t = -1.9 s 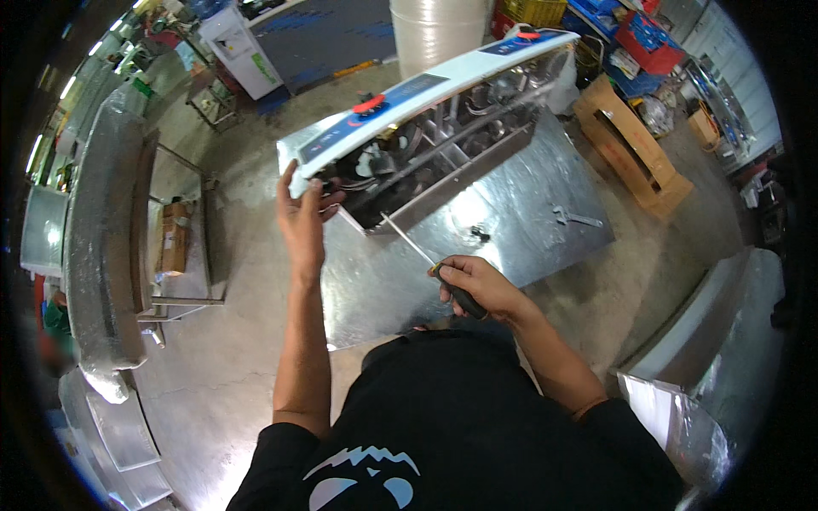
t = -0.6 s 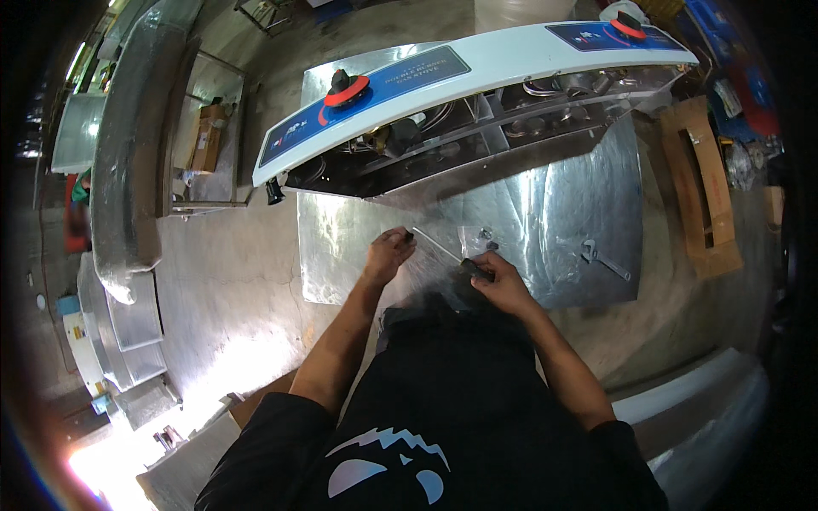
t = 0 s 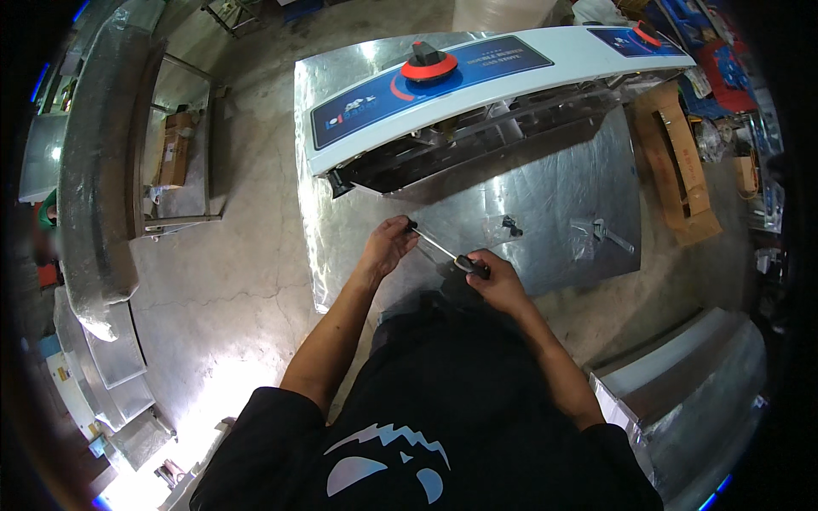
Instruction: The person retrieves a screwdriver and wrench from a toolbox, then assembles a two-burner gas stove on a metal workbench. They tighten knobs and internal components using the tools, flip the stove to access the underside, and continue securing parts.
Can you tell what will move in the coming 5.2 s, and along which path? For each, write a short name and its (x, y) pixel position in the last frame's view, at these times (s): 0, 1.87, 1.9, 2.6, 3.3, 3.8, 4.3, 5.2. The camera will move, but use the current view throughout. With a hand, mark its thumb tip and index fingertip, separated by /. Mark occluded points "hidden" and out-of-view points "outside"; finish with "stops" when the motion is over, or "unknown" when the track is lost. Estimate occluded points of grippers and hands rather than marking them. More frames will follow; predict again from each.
screwdriver with black and yellow handle: (454, 257) (423, 257) (424, 257) (420, 245) (415, 245) (418, 246) (424, 243) (428, 240)
small black rubber stove foot: (412, 225) (392, 214) (392, 214) (391, 200) stops
left hand: (402, 219)/(407, 218) (393, 211)/(397, 210) (393, 211)/(397, 210) (396, 199)/(382, 203) (409, 223)/(410, 232) (410, 223)/(409, 230) (415, 223)/(413, 232) (419, 215)/(421, 223)
right hand: (467, 277)/(469, 257) (431, 286)/(437, 268) (431, 286)/(437, 269) (424, 271)/(433, 253) (423, 264)/(427, 259) (438, 267)/(431, 274) (446, 265)/(437, 271) (438, 277)/(442, 271)

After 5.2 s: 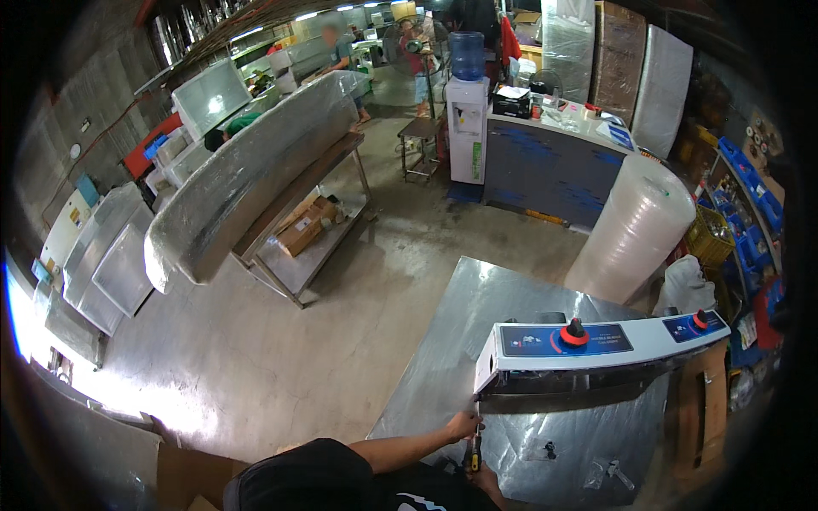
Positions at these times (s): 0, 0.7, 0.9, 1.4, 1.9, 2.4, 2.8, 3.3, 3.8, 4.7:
left hand: (483, 417)/(480, 424) (485, 417)/(481, 426) (484, 418)/(481, 425) (484, 419)/(475, 425) (483, 416)/(479, 423) (447, 393)/(446, 396) (518, 277)/(517, 267) (563, 320)/(552, 303) (563, 323)/(551, 308) (564, 318)/(549, 317)
right hand: (466, 468)/(470, 466) (470, 474)/(470, 462) (472, 470)/(470, 463) (468, 470)/(469, 465) (482, 456)/(470, 460) (467, 458)/(467, 457) (473, 455)/(465, 458) (472, 446)/(465, 450) (477, 447)/(481, 447) (475, 446)/(482, 443)

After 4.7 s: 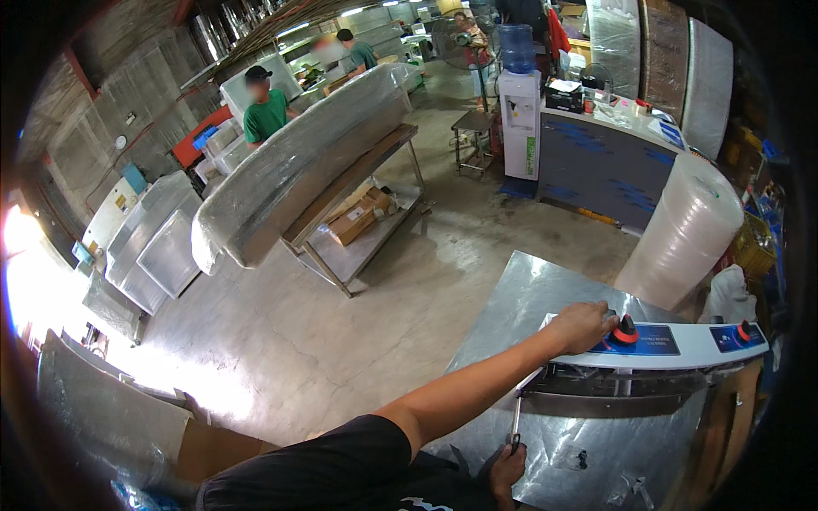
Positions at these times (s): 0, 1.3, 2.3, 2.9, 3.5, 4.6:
left hand: (615, 319)/(600, 316) (611, 314)/(599, 302) (612, 313)/(600, 307) (613, 312)/(600, 310) (604, 308)/(595, 304) (606, 302)/(595, 296)
right hand: (509, 448)/(516, 446) (507, 438)/(491, 443) (508, 439)/(514, 444) (512, 439)/(506, 441) (507, 439)/(508, 441) (494, 431)/(492, 438)

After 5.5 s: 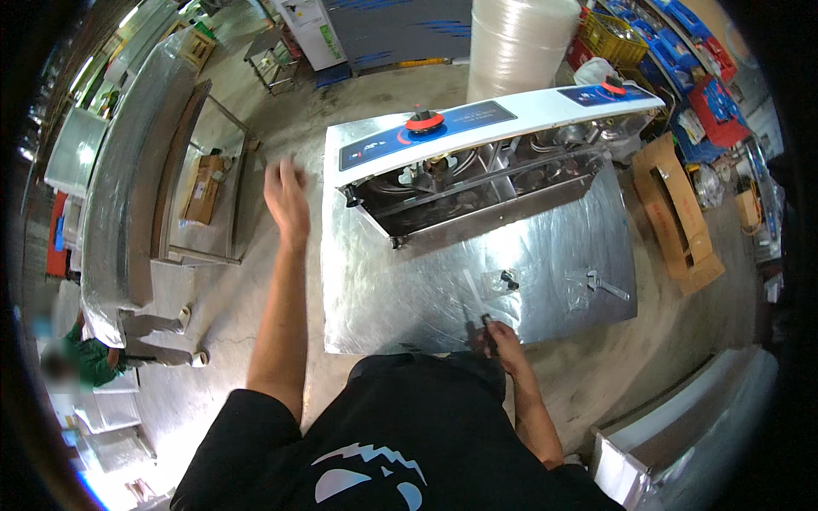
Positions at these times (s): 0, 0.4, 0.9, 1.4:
screwdriver with black and yellow handle: (483, 314) (542, 300) (567, 290) (573, 297)
left hand: (292, 167)/(302, 171) (392, 246)/(390, 251) (388, 245)/(382, 252) (465, 286)/(464, 282)
right hand: (489, 321)/(483, 331) (549, 310)/(541, 318) (573, 300)/(568, 309) (567, 309)/(564, 313)

